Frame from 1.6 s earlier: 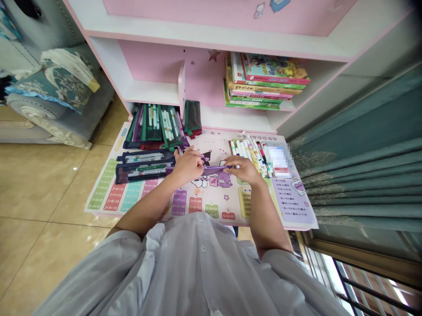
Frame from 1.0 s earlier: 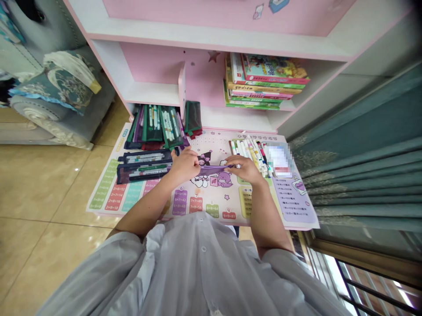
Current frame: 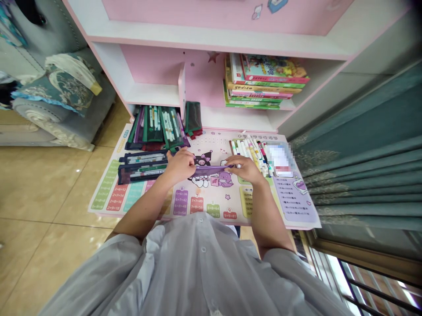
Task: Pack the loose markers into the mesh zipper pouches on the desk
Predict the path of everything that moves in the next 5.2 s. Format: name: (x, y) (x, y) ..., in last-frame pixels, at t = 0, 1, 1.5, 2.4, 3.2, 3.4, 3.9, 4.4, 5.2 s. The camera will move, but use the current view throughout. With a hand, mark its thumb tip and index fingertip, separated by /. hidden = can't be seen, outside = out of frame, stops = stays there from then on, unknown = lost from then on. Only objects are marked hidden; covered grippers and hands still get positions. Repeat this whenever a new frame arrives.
purple mesh zipper pouch: (204, 170) (202, 171) (202, 171) (201, 171) (201, 171) (201, 170) (201, 170) (202, 180) (205, 166)
left hand: (192, 166)/(192, 171) (185, 165)/(186, 171) (181, 165)/(183, 171) (176, 165)/(175, 170) (171, 164)/(171, 167) (171, 164)/(170, 167) (169, 164)/(167, 168) unknown
right hand: (225, 169)/(225, 167) (226, 169)/(226, 168) (226, 169)/(227, 167) (225, 170)/(227, 168) (226, 170)/(226, 168) (226, 169)/(226, 168) (225, 169)/(226, 167) (224, 168)/(222, 166) (232, 155)/(234, 157)

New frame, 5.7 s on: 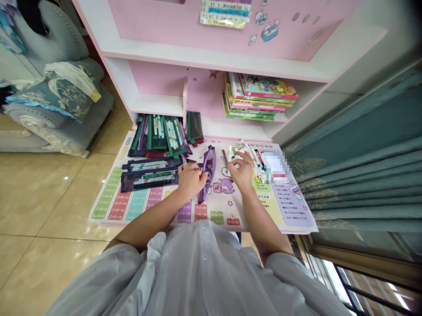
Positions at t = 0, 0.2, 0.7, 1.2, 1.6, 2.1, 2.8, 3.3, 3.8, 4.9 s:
white marker with green band: (230, 155) (214, 160) (210, 166) hidden hidden hidden hidden hidden hidden hidden
brown marker: (225, 157) (225, 157) (225, 157) (225, 157) (225, 162) (212, 169) hidden hidden hidden hidden
right hand: (229, 163)/(229, 169) (217, 168)/(218, 174) (207, 170)/(212, 177) (225, 162)/(226, 165) (225, 167)/(227, 169) (214, 170)/(216, 176) (207, 170)/(211, 175) (232, 162)/(233, 164) (230, 166)/(234, 169) (208, 172)/(209, 177)

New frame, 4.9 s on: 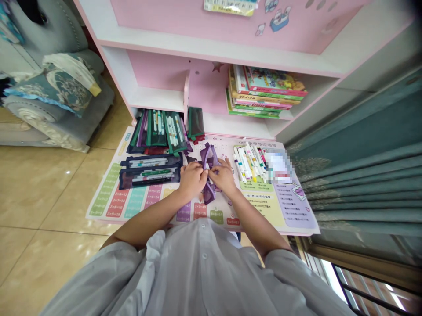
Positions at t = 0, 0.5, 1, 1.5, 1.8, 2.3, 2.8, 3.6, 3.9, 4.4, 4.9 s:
white marker: hidden hidden hidden (219, 164) (216, 169) (208, 168) hidden hidden hidden hidden hidden
white marker with purple band: hidden hidden hidden hidden hidden hidden hidden (215, 166) (210, 172) stops
right hand: (208, 171)/(209, 176) (236, 160)/(238, 160) (241, 165)/(244, 165) (223, 167)/(224, 169) (217, 170)/(219, 173) (207, 167)/(207, 172) (232, 164)/(236, 165) (215, 164)/(216, 169) (208, 164)/(209, 171) (223, 158)/(225, 161) (232, 162)/(235, 163)

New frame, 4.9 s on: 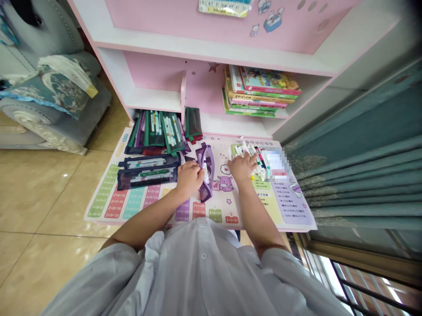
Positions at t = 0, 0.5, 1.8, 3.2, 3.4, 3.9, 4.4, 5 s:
white marker with teal band: (232, 155) (216, 163) (204, 168) hidden hidden hidden hidden hidden
right hand: (229, 161)/(233, 162) (218, 163)/(218, 168) (238, 162)/(241, 163) (203, 165)/(206, 170) (202, 163)/(205, 169) (236, 160)/(239, 157) (241, 163)/(244, 163) (234, 162)/(236, 162)

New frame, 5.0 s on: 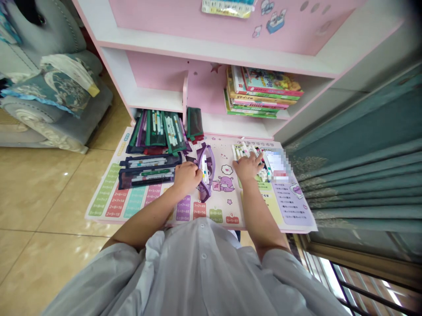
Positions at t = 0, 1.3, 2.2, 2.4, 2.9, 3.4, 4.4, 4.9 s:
white marker with colored tip: (240, 159) (205, 170) hidden hidden hidden hidden hidden hidden
left hand: (198, 170)/(198, 177) (198, 169)/(199, 173) (200, 170)/(202, 174) (202, 172)/(204, 175) (201, 171)/(199, 174) (188, 171)/(186, 171) (186, 172)/(188, 175) (187, 173)/(188, 176)
right hand: (235, 163)/(237, 162) (205, 170)/(206, 173) (214, 170)/(210, 173) (211, 172)/(208, 175) (210, 175)/(208, 179) (212, 172)/(210, 175) (188, 176)/(189, 175) (190, 174)/(189, 177)

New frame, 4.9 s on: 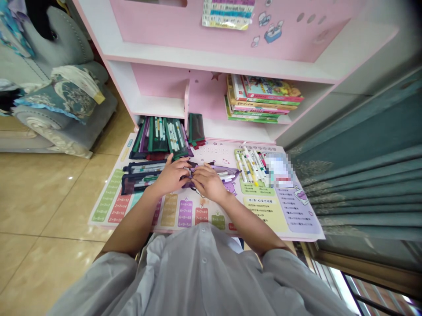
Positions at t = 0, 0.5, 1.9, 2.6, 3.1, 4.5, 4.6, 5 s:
right hand: (192, 179)/(191, 182) (194, 177)/(193, 181) (198, 177)/(197, 182) (200, 176)/(200, 181) (203, 175)/(203, 179) (211, 172)/(212, 177) stops

